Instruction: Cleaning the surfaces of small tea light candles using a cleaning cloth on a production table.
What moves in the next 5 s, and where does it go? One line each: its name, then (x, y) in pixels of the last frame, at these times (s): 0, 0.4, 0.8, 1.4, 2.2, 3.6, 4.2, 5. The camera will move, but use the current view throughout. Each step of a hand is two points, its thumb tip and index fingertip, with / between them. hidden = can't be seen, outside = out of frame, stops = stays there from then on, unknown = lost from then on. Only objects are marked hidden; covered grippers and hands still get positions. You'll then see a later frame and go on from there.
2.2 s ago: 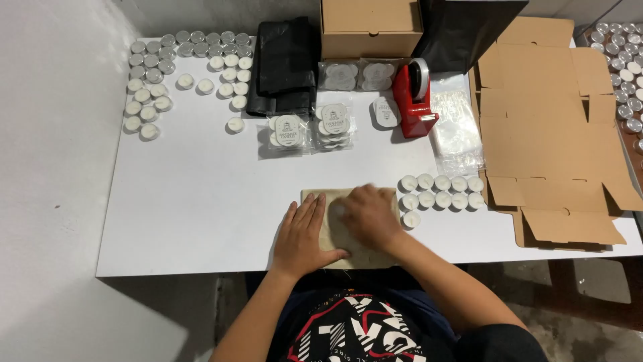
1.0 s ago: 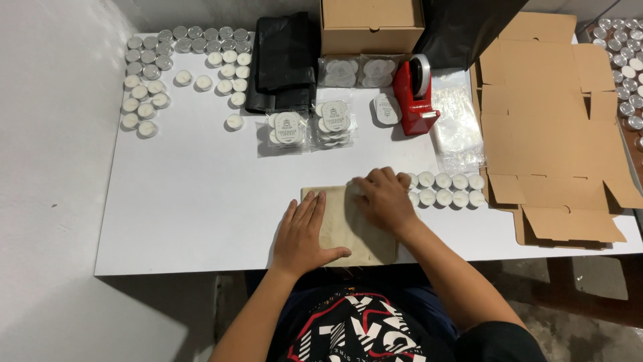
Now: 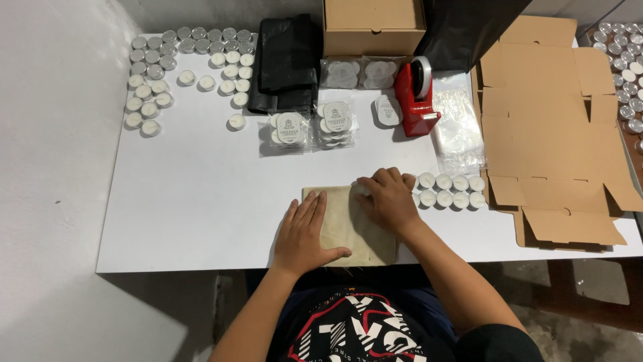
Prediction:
white tea light candle: (362, 189) (346, 212) (337, 232) (340, 225) (362, 194) (336, 228) (336, 227) (361, 195)
left hand: (349, 254)/(324, 195) (346, 252)/(324, 195) (337, 247)/(325, 193) (336, 251)/(325, 195) (347, 251)/(324, 195) (336, 243)/(324, 193) (334, 246)/(324, 193) (349, 251)/(324, 193)
right hand: (362, 198)/(362, 184) (348, 224)/(346, 207) (340, 238)/(335, 226) (339, 234)/(336, 216) (361, 202)/(361, 189) (334, 234)/(332, 223) (334, 236)/(331, 220) (359, 201)/(359, 191)

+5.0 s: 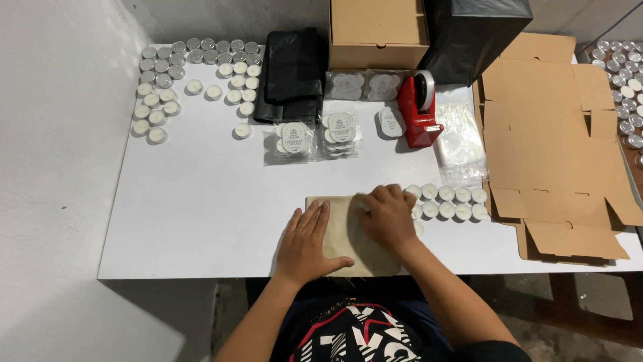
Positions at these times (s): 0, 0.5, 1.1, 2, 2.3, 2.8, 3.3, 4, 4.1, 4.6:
white tea light candle: (364, 206) (340, 242) (341, 233) (352, 216) (356, 212) (353, 219) (341, 236) (341, 245) (362, 210) (339, 246)
left hand: (351, 261)/(327, 204) (339, 254)/(328, 204) (339, 260)/(328, 204) (352, 264)/(327, 204) (354, 264)/(327, 205) (351, 262)/(327, 203) (340, 259)/(328, 202) (338, 258)/(327, 203) (350, 263)/(327, 204) (339, 258)/(326, 203)
right hand: (361, 212)/(361, 202) (338, 245)/(334, 235) (341, 241)/(337, 226) (350, 223)/(348, 212) (356, 218)/(351, 208) (355, 226)/(352, 220) (343, 244)/(339, 231) (345, 249)/(341, 240) (362, 217)/(361, 211) (343, 250)/(338, 241)

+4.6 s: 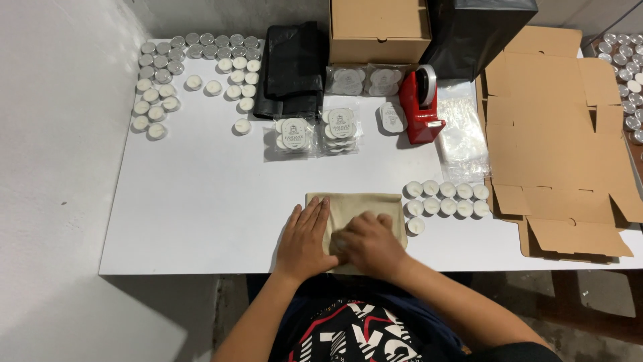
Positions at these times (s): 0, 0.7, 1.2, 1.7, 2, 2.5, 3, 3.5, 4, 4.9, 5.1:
white tea light candle: (340, 243) (335, 235) (340, 219) (342, 213) (342, 220) (336, 231) (348, 217) (348, 222) (345, 231) (348, 214) (346, 229)
left hand: (339, 255)/(327, 201) (337, 257)/(327, 200) (342, 260)/(327, 200) (351, 262)/(327, 200) (348, 262)/(328, 199) (336, 254)/(324, 197) (350, 262)/(324, 197) stops
right hand: (343, 248)/(339, 238) (337, 244)/(332, 229) (340, 225)/(338, 215) (343, 218)/(341, 208) (340, 228)/(340, 216) (333, 239)/(327, 225) (347, 226)/(344, 211) (346, 228)/(348, 213) (341, 239)/(341, 223) (344, 222)/(344, 203) (342, 236)/(342, 221)

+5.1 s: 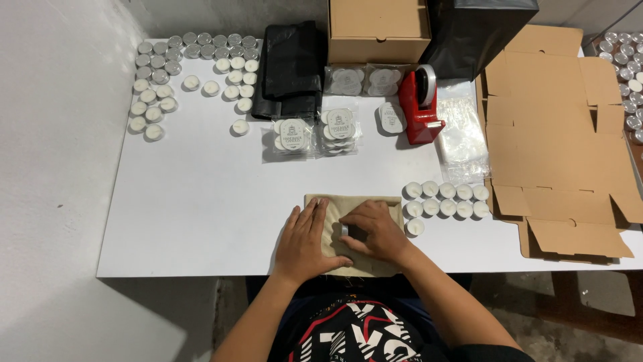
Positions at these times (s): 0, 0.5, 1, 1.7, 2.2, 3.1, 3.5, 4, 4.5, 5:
white tea light candle: (345, 230) (344, 231) (343, 232) (347, 217) (344, 226) (342, 225) (346, 216) (348, 215) (352, 214) (353, 219)
right hand: (341, 237)/(341, 222) (340, 236)/(340, 222) (339, 240)/(341, 225) (343, 222)/(341, 209) (339, 232)/(339, 216) (340, 233)/(340, 215) (342, 226)/(341, 208) (345, 221)/(342, 210) (352, 214)/(347, 208) (350, 214)/(348, 212)

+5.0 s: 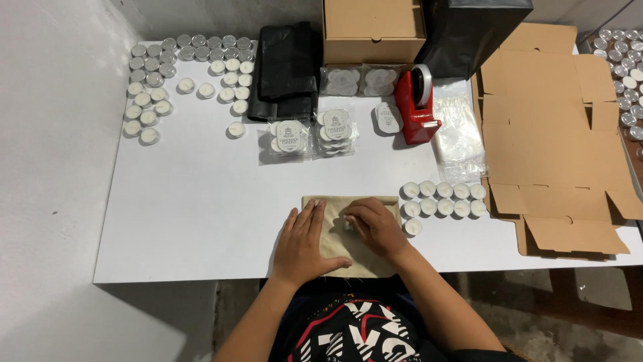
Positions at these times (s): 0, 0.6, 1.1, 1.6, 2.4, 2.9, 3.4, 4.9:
white tea light candle: (350, 221) (348, 220) (348, 219) (348, 218) (345, 233) (344, 227) (346, 218) (358, 232)
right hand: (347, 216)/(345, 214) (348, 221)/(342, 212) (346, 222)/(344, 213) (347, 222)/(343, 211) (341, 242)/(342, 226) (341, 235)/(343, 219) (344, 227)/(345, 210) (354, 240)/(350, 224)

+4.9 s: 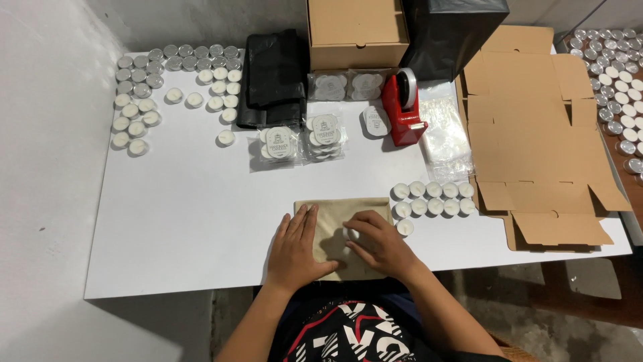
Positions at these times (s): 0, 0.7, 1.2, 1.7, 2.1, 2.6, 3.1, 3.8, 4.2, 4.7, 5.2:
white tea light candle: (352, 233) (421, 223) stops
white tea light candle: hidden hidden hidden hidden hidden hidden (251, 220) (248, 220) (304, 230) (332, 233) (331, 239)
bunch of white tea light candles: (132, 128) (132, 128) (132, 128) (125, 128) (134, 126) (192, 192) (224, 217) stops
left hand: (340, 266)/(315, 207) (348, 268)/(314, 207) (323, 259)/(319, 216) (177, 138)/(134, 114) (186, 134)/(148, 111) (246, 217)/(210, 179) (263, 230)/(244, 204) (259, 225)/(248, 211) (317, 241)/(308, 219) (334, 263)/(320, 209) (330, 260)/(321, 212)
right hand: (348, 241)/(344, 225) (417, 233)/(428, 225) (321, 252)/(322, 214) (320, 256)/(322, 215) (320, 256)/(323, 217) (319, 256)/(322, 216) (317, 257)/(322, 217) (315, 257)/(319, 216) (325, 250)/(331, 212) (329, 241)/(328, 225) (327, 247)/(324, 231)

